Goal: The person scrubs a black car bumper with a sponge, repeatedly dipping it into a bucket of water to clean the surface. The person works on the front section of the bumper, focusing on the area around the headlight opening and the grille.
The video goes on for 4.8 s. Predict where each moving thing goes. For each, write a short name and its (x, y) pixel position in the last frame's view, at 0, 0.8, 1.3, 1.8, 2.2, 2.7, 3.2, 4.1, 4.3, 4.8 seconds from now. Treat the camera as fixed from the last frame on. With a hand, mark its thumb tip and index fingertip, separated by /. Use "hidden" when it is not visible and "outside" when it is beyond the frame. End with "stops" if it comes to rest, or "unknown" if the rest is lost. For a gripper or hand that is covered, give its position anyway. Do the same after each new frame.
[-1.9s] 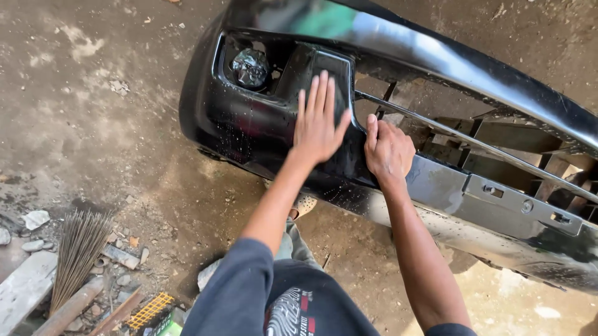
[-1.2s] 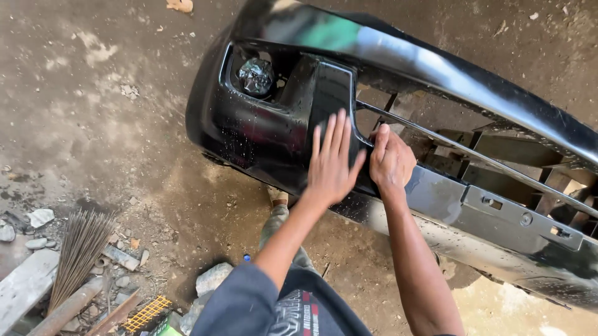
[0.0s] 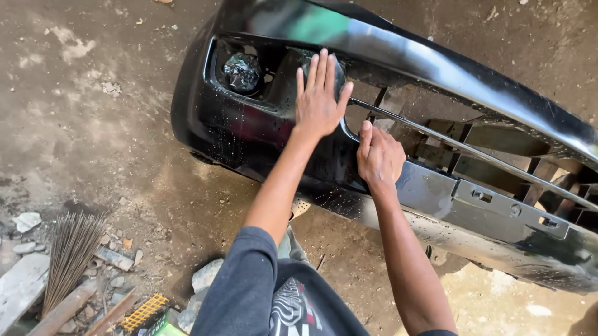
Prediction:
dark gray sanding sponge: (322, 77) (308, 101) (327, 89) (328, 86) (326, 94) (337, 124) (274, 199) (324, 171) (290, 193) (319, 164)
left hand: (350, 88)/(328, 56) (339, 109)/(312, 77) (357, 106)/(335, 73) (361, 107)/(341, 73) (352, 110)/(337, 73) (353, 151)/(358, 112) (270, 189)/(286, 185) (319, 115)/(319, 77) (321, 112)/(333, 86) (321, 117)/(330, 93)
right hand: (366, 124)/(365, 138) (363, 128)/(366, 144) (367, 130)/(362, 143) (371, 126)/(362, 139) (370, 131)/(362, 141) (393, 162)/(390, 171) (288, 201)/(316, 188) (296, 157)/(338, 152) (264, 181)/(305, 177) (294, 152)/(335, 148)

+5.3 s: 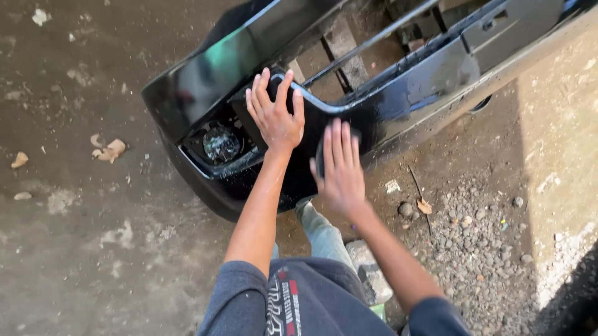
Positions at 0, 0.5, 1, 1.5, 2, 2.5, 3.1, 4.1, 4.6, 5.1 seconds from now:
dark gray sanding sponge: (335, 151) (340, 156) (409, 112) (455, 74) (395, 119) (347, 157) (410, 86) (338, 171) (357, 129) (392, 71)
right hand: (311, 162)/(331, 128) (317, 167)/(338, 134) (384, 117)/(415, 84) (407, 90)/(444, 58) (365, 123)/(406, 94) (331, 159)/(362, 123) (373, 88)/(412, 56) (317, 180)/(338, 149) (331, 143)/(356, 102) (353, 90)/(388, 56)

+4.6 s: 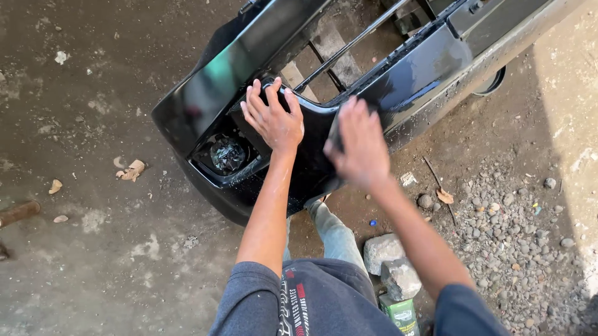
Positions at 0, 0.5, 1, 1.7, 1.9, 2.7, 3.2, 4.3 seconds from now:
dark gray sanding sponge: (349, 129) (377, 70) (392, 77) (372, 103) (378, 99) (333, 143) (357, 144) (375, 143)
left hand: (286, 91)/(276, 80) (287, 88)/(276, 78) (287, 88)/(277, 78) (289, 90)/(279, 80) (288, 89)/(278, 78) (285, 100)/(275, 91) (280, 112)/(268, 108) (357, 168)/(318, 148)
right hand: (325, 145)/(346, 103) (341, 92)/(372, 55) (357, 93)/(392, 59) (343, 110)/(378, 76) (344, 118)/(380, 86) (331, 164)/(330, 116) (362, 168)/(342, 130) (382, 134)/(369, 136)

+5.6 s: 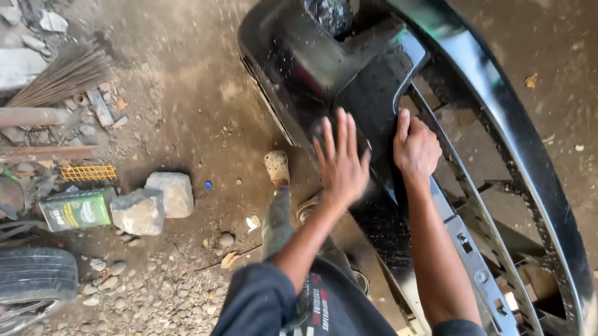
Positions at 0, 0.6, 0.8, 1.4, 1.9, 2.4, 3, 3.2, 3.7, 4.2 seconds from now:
dark gray sanding sponge: (344, 145) (337, 108) hidden hidden hidden (365, 60) (403, 26) (356, 97) (366, 123) hidden
left hand: (368, 137)/(345, 106) (370, 109)/(347, 77) (372, 103)/(351, 68) (362, 117)/(345, 81) (378, 99)/(360, 63) (398, 72)/(383, 33) (434, 47)/(427, 7) (384, 117)/(378, 72) (394, 139)/(383, 94) (391, 159)/(373, 124)
right hand: (405, 104)/(404, 122) (404, 102)/(404, 115) (405, 100)/(404, 115) (406, 99)/(409, 118) (408, 98)/(408, 114) (409, 97)/(410, 116) (419, 107)/(419, 122) (421, 107)/(420, 121) (417, 106)/(418, 127) (415, 105)/(415, 122)

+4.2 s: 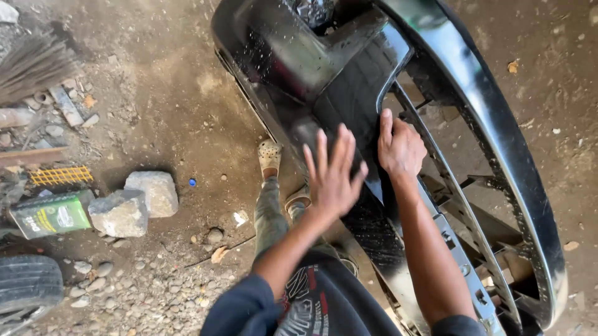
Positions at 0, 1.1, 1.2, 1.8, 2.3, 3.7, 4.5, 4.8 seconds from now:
dark gray sanding sponge: hidden hidden hidden hidden hidden hidden (374, 23) (322, 101)
left hand: (365, 164)/(347, 130) (358, 129)/(336, 95) (363, 101)/(339, 67) (363, 79)/(346, 43) (362, 115)/(347, 79) (346, 141)/(340, 104) (387, 62)/(394, 24) (341, 128)/(350, 87)

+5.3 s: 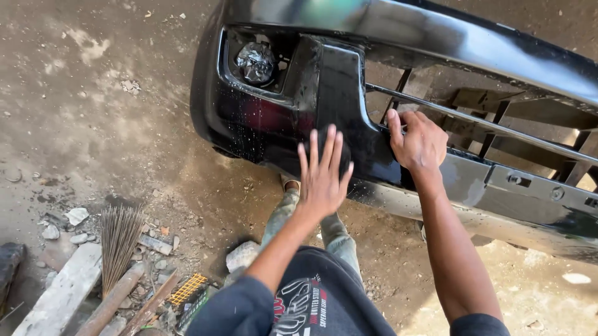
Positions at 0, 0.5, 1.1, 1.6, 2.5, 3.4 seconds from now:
dark gray sanding sponge: (324, 157) (342, 148) (346, 65) (345, 81) (342, 84) (327, 77)
left hand: (352, 161)/(336, 127) (372, 159)/(355, 120) (373, 74)/(353, 39) (372, 91)/(352, 52) (373, 91)/(353, 54) (357, 87)/(333, 52)

